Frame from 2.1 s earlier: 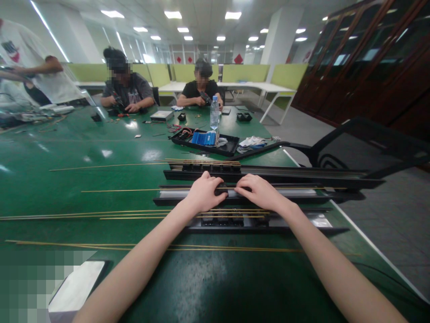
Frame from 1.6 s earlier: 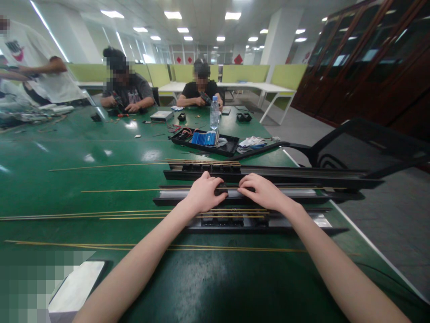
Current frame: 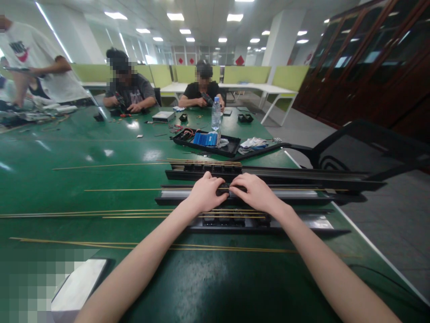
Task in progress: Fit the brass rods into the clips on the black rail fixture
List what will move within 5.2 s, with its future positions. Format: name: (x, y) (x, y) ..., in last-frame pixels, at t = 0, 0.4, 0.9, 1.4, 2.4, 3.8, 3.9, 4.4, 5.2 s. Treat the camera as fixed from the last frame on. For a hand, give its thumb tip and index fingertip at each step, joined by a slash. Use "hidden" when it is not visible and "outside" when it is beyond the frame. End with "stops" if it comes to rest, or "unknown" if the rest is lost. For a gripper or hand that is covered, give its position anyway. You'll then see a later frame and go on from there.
right hand: (231, 189)/(232, 190) (226, 189)/(231, 191) (228, 188)/(232, 192) (230, 189)/(233, 193) (236, 189)/(239, 193) (243, 190)/(243, 194) stops

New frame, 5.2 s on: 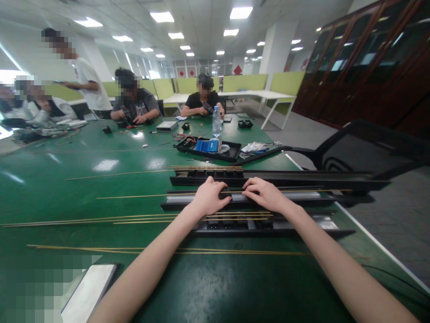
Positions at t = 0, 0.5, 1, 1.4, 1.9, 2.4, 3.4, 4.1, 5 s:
right hand: (244, 192)/(245, 197) (244, 193)/(245, 197) (244, 193)/(245, 197) (243, 192)/(245, 197) (243, 192)/(245, 197) (227, 194)/(233, 195) (229, 192)/(232, 196) (230, 192)/(233, 195) (231, 192)/(236, 196)

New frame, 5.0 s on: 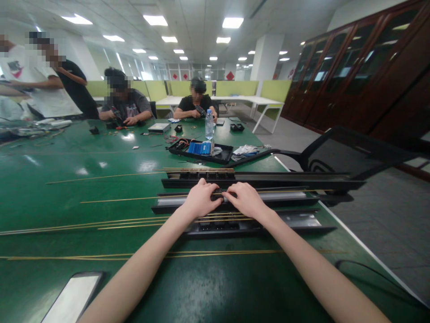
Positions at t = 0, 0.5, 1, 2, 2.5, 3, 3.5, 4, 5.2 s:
right hand: (223, 193)/(228, 197) (223, 193)/(229, 198) (224, 193)/(230, 198) (228, 194)/(232, 198) (231, 193)/(235, 198) (233, 193)/(235, 197) (234, 193)/(234, 197) stops

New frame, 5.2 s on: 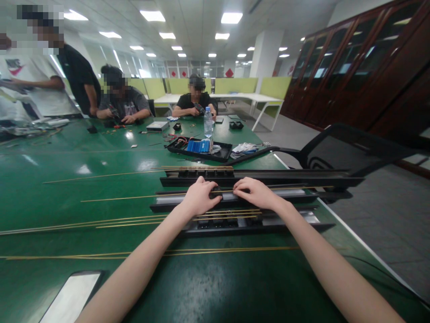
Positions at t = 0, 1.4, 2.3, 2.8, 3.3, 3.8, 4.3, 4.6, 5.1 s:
left hand: (221, 198)/(218, 188) (221, 197)/(218, 188) (208, 192)/(209, 178) (195, 203)/(198, 183) (205, 204)/(204, 190) (199, 205)/(198, 188) stops
right hand: (235, 192)/(234, 195) (238, 192)/(234, 192) (238, 191)/(235, 192) (238, 191)/(236, 193) (237, 193)/(237, 192) (237, 192)/(236, 192) (224, 191)/(227, 191) (219, 191)/(222, 193) (221, 190)/(223, 194)

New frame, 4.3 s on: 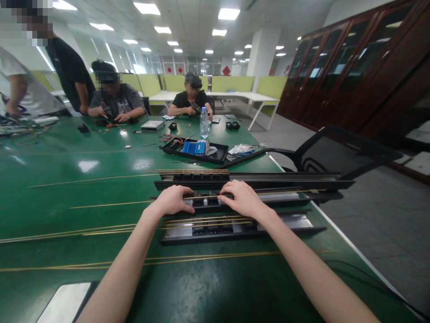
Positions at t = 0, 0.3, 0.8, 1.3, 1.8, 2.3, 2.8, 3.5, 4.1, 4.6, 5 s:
right hand: (219, 197)/(222, 197) (214, 197)/(217, 199) (215, 197)/(218, 200) (216, 196)/(219, 199) (215, 196)/(218, 199) (217, 195)/(219, 199) (218, 196)/(220, 199) (221, 196)/(224, 199) (226, 195)/(228, 199) (229, 195)/(229, 199) (231, 195)/(230, 200)

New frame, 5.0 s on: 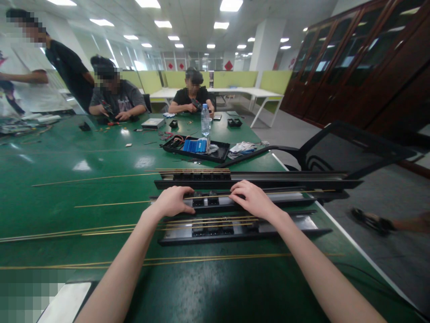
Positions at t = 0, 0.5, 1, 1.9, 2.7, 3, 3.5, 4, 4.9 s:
right hand: (231, 196)/(231, 200) (233, 196)/(231, 201) (234, 197)/(231, 200) (222, 196)/(221, 198) (216, 197)/(219, 200) (217, 197)/(220, 199) (221, 196)/(223, 200) (224, 196)/(225, 200) (230, 196)/(230, 200)

